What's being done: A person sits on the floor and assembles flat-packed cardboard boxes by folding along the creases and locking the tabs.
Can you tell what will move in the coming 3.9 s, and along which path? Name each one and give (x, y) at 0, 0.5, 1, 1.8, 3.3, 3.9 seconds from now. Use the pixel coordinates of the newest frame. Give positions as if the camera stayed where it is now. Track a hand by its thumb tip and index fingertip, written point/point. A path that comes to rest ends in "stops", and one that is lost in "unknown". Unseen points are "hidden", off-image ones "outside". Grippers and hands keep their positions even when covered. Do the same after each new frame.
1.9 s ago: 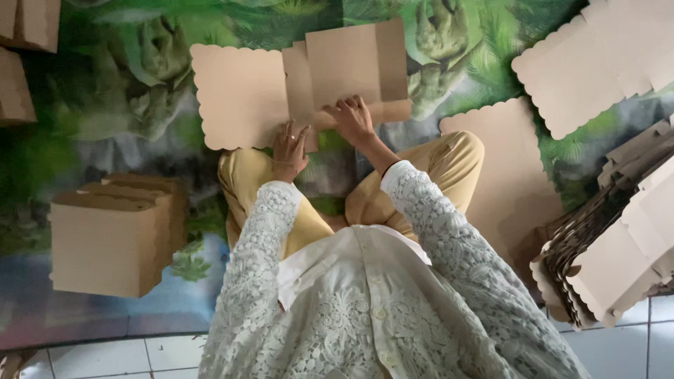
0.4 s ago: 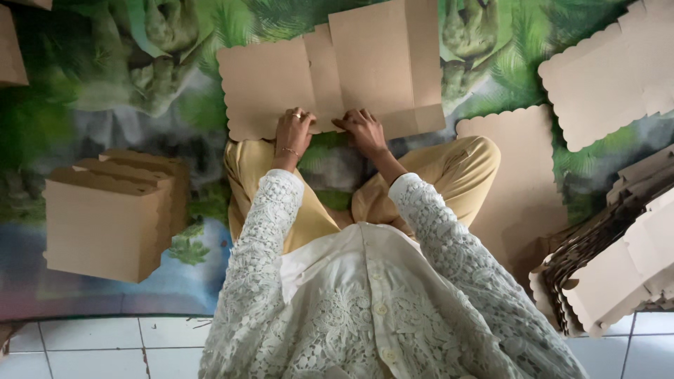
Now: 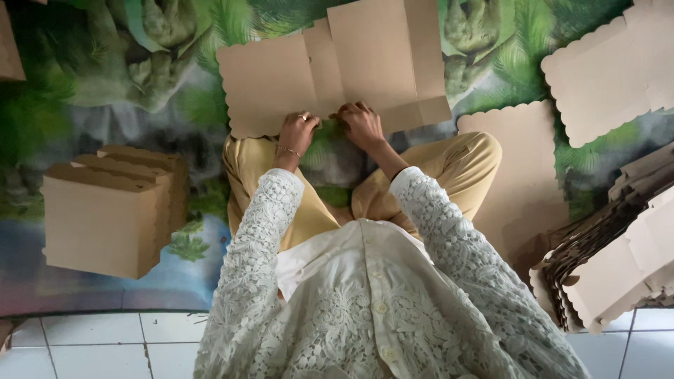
brown scalloped cardboard box blank: (331, 72) (332, 73) (332, 73) (330, 69) (333, 71) (372, 58)
left hand: (313, 128)/(318, 123) (317, 130)/(312, 114) (315, 126)/(313, 113) (318, 118)/(315, 105) (318, 119)/(310, 118) (318, 113)/(322, 109)
right hand: (344, 123)/(341, 118) (339, 120)/(339, 115) (335, 118)/(337, 118) (346, 114)/(344, 110) (346, 109)/(351, 98) (378, 112)/(380, 107)

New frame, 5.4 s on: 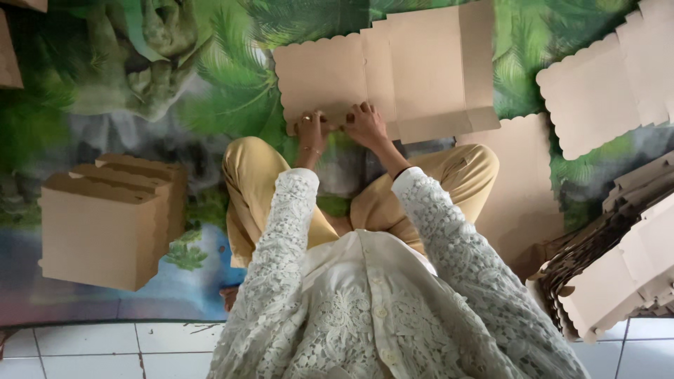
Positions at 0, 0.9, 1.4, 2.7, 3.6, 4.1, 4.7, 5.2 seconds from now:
brown scalloped cardboard box blank: (385, 77) (386, 75) (388, 75) (421, 69) (423, 69) (403, 92) (349, 47) (355, 45)
left hand: (331, 128)/(322, 114) (307, 130)/(290, 116) (312, 129)/(295, 118) (323, 125)/(318, 124) (327, 123)/(317, 121) (318, 110)/(298, 112) (315, 128)/(312, 125) (349, 155)/(353, 139)
right hand: (347, 127)/(352, 112) (354, 119)/(365, 104) (367, 125)/(377, 103) (335, 122)/(342, 108) (337, 125)/(342, 107) (337, 164)/(337, 164) (346, 165)/(343, 146) (369, 144)/(373, 128)

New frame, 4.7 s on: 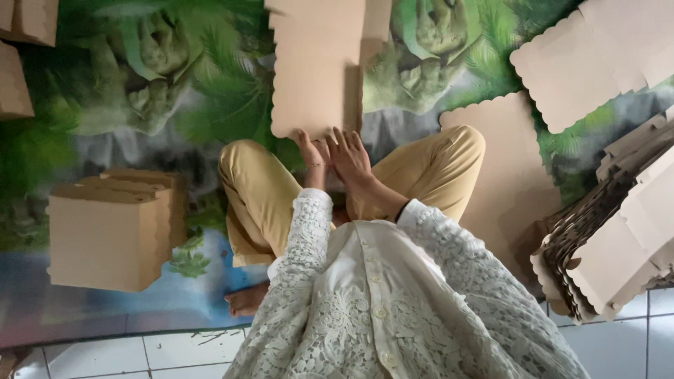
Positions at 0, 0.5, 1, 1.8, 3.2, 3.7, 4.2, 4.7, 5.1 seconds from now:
brown scalloped cardboard box blank: (324, 42) (331, 41) (334, 39) (333, 20) (331, 20) (331, 24) (334, 27) (342, 47) (292, 57)
left hand: (302, 123)/(299, 123) (336, 147)/(339, 130) (339, 142)/(340, 127) (336, 111)/(340, 104) (332, 122)/(313, 107) (314, 128)/(293, 114) (343, 137)/(341, 132) (348, 88)/(342, 101) (319, 95)/(314, 100)
right hand: (334, 155)/(329, 136) (355, 134)/(357, 117) (369, 135)/(368, 112) (364, 108)/(368, 100) (378, 108)/(395, 88) (393, 110)/(398, 90) (348, 129)/(345, 122) (375, 142)/(376, 138) (378, 135)/(381, 121)

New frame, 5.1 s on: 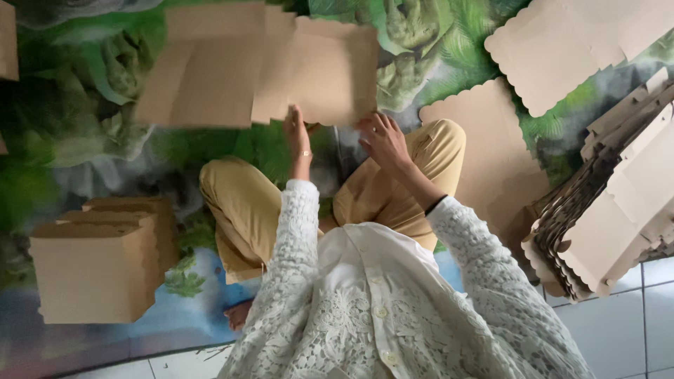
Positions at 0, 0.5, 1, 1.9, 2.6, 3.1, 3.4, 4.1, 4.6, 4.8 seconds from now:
brown scalloped cardboard box blank: (263, 69) (255, 97) (256, 95) (253, 95) (250, 97) (253, 94) (252, 94) (252, 89) stops
left hand: (297, 104)/(293, 109) (324, 136)/(324, 132) (339, 133)/(343, 121) (347, 131)/(354, 116) (313, 140)/(314, 116) (310, 134)/(313, 127) (312, 125)/(312, 121) (305, 112)/(304, 108) (317, 111)/(309, 109) (311, 118)/(299, 117)
right hand: (359, 140)/(360, 126) (361, 136)/(355, 107) (358, 124)/(358, 114) (359, 111)/(362, 94) (358, 118)/(371, 95) (339, 130)/(336, 121) (342, 117)/(338, 113) (329, 113)/(329, 111) (326, 116)/(333, 102) (331, 104)/(336, 95)

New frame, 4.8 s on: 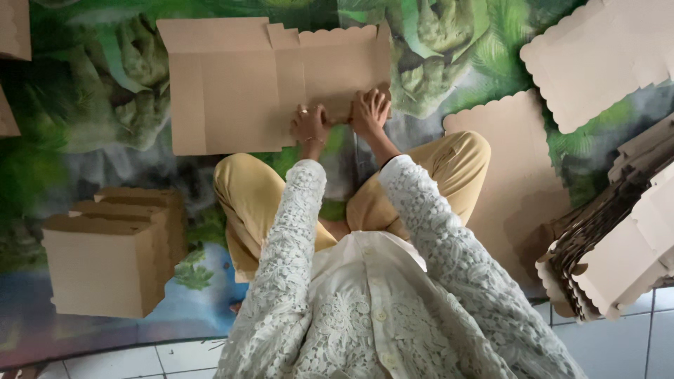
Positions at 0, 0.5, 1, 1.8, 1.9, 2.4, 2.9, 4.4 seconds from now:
brown scalloped cardboard box blank: (278, 85) (276, 83) (277, 79) (318, 81) (318, 84) (323, 87) stops
left hand: (333, 120)/(321, 118) (312, 120)/(302, 118) (309, 116)/(300, 118) (328, 134)/(326, 130) (331, 132)/(329, 127) (330, 118)/(328, 118) (326, 126)/(318, 109) (329, 131)/(300, 119)
right hand: (355, 106)/(361, 97) (370, 117)/(377, 100) (359, 118)/(368, 91) (376, 130)/(370, 124) (375, 137)/(371, 126) (349, 125)/(347, 119) (349, 129)/(351, 115) (330, 130)/(330, 107)

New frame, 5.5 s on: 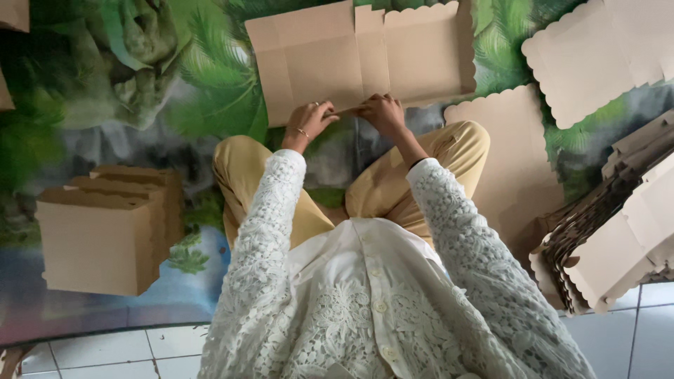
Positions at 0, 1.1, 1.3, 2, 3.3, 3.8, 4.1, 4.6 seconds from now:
left hand: (335, 117)/(331, 110) (310, 136)/(300, 129) (315, 135)/(302, 122) (319, 116)/(310, 117) (325, 107)/(312, 100) (314, 112)/(291, 103) (304, 120)/(285, 109) (303, 113)/(287, 106)
right hand: (356, 110)/(359, 106) (315, 119)/(313, 119) (311, 126)/(312, 124) (363, 101)/(364, 95) (344, 105)/(355, 83) (366, 100)/(381, 73) (369, 93)/(378, 77) (343, 94)/(327, 72)

